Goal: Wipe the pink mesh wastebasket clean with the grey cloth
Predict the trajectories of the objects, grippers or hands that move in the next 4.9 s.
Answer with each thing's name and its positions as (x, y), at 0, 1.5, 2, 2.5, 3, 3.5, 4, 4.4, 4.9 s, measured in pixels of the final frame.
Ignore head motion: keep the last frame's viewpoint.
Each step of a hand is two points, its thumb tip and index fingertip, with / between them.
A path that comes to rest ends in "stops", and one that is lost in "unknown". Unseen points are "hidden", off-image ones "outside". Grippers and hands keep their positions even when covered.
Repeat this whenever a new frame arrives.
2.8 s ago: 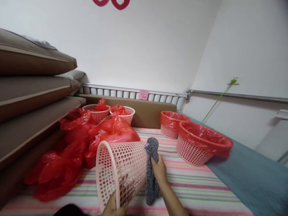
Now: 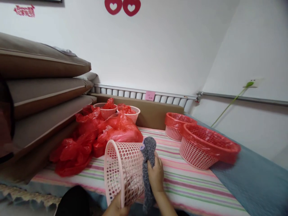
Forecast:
pink mesh wastebasket: (128, 171) (127, 167) (127, 167) (126, 168) (127, 165) (127, 168) (128, 169) (126, 167) (124, 166)
grey cloth: (148, 168) (136, 166) (157, 166) (143, 168) (127, 167) (137, 164) (156, 166) (155, 167) (136, 165)
left hand: (134, 204)/(136, 181) (132, 198)/(133, 175) unknown
right hand: (150, 160)/(152, 154) (139, 164)/(139, 157) (159, 157)/(159, 157) (144, 159)/(145, 154) (127, 172)/(128, 162) (139, 162)/(140, 156) (158, 156)/(158, 156) (157, 157)/(157, 156) (136, 162)/(137, 157)

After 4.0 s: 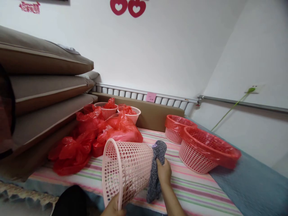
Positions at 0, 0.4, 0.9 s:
grey cloth: (156, 169) (155, 169) (135, 166)
left hand: outside/(133, 186) (130, 197)/(132, 176) (131, 192)/(131, 172)
right hand: (158, 158)/(158, 158) (157, 159)/(157, 158) (136, 163)/(137, 158)

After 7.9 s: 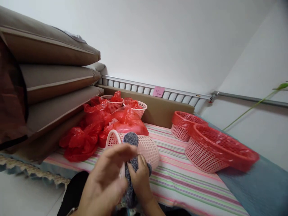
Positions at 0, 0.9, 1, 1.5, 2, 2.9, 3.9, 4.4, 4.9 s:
pink mesh wastebasket: (133, 153) (132, 159) (132, 159) (132, 160) (129, 159) (130, 163) (129, 163) (131, 161) hidden
grey cloth: (130, 164) (132, 159) (137, 158) (158, 163) (142, 162) (140, 163) (138, 160) (126, 161) (132, 161)
left hand: (116, 170)/(114, 148) (129, 163)/(131, 155) (130, 165)/(131, 156) (134, 178)/(134, 162) (134, 179)/(137, 163) (124, 193)/(130, 175) (124, 197)/(129, 177) (127, 197)/(130, 173) unknown
right hand: (132, 161)/(133, 155) (136, 161)/(136, 151) (141, 158)/(141, 150) (163, 154)/(162, 153) (143, 159)/(143, 153) (143, 166)/(145, 157) (139, 161)/(141, 154) (128, 171)/(131, 158) (137, 164)/(138, 155)

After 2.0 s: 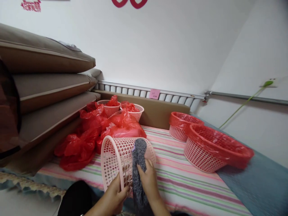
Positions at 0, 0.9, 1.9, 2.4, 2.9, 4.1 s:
grey cloth: (139, 167) (137, 168) (135, 165) (123, 167) (129, 167) (139, 164)
left hand: (131, 185)/(134, 168) (121, 201)/(127, 181) (121, 205)/(126, 183) (124, 205)/(127, 179) unknown
right hand: (140, 163)/(140, 158) (141, 171)/(142, 162) (136, 166)/(137, 158) (124, 177)/(127, 163) (133, 169)/(134, 159) (140, 161)/(142, 155)

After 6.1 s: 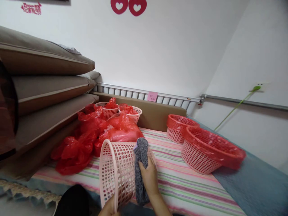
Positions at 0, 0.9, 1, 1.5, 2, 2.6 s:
grey cloth: (141, 167) (134, 164) (139, 166) (153, 168) (155, 169) (133, 166)
left hand: (122, 208)/(127, 186) (121, 211)/(129, 190) (122, 213)/(130, 191) outside/(128, 189) (130, 196)/(131, 176) (129, 196)/(132, 177)
right hand: (142, 161)/(143, 154) (136, 163)/(136, 157) (141, 160)/(142, 154) (154, 157)/(155, 156) (156, 158)/(157, 157) (135, 165)/(136, 158)

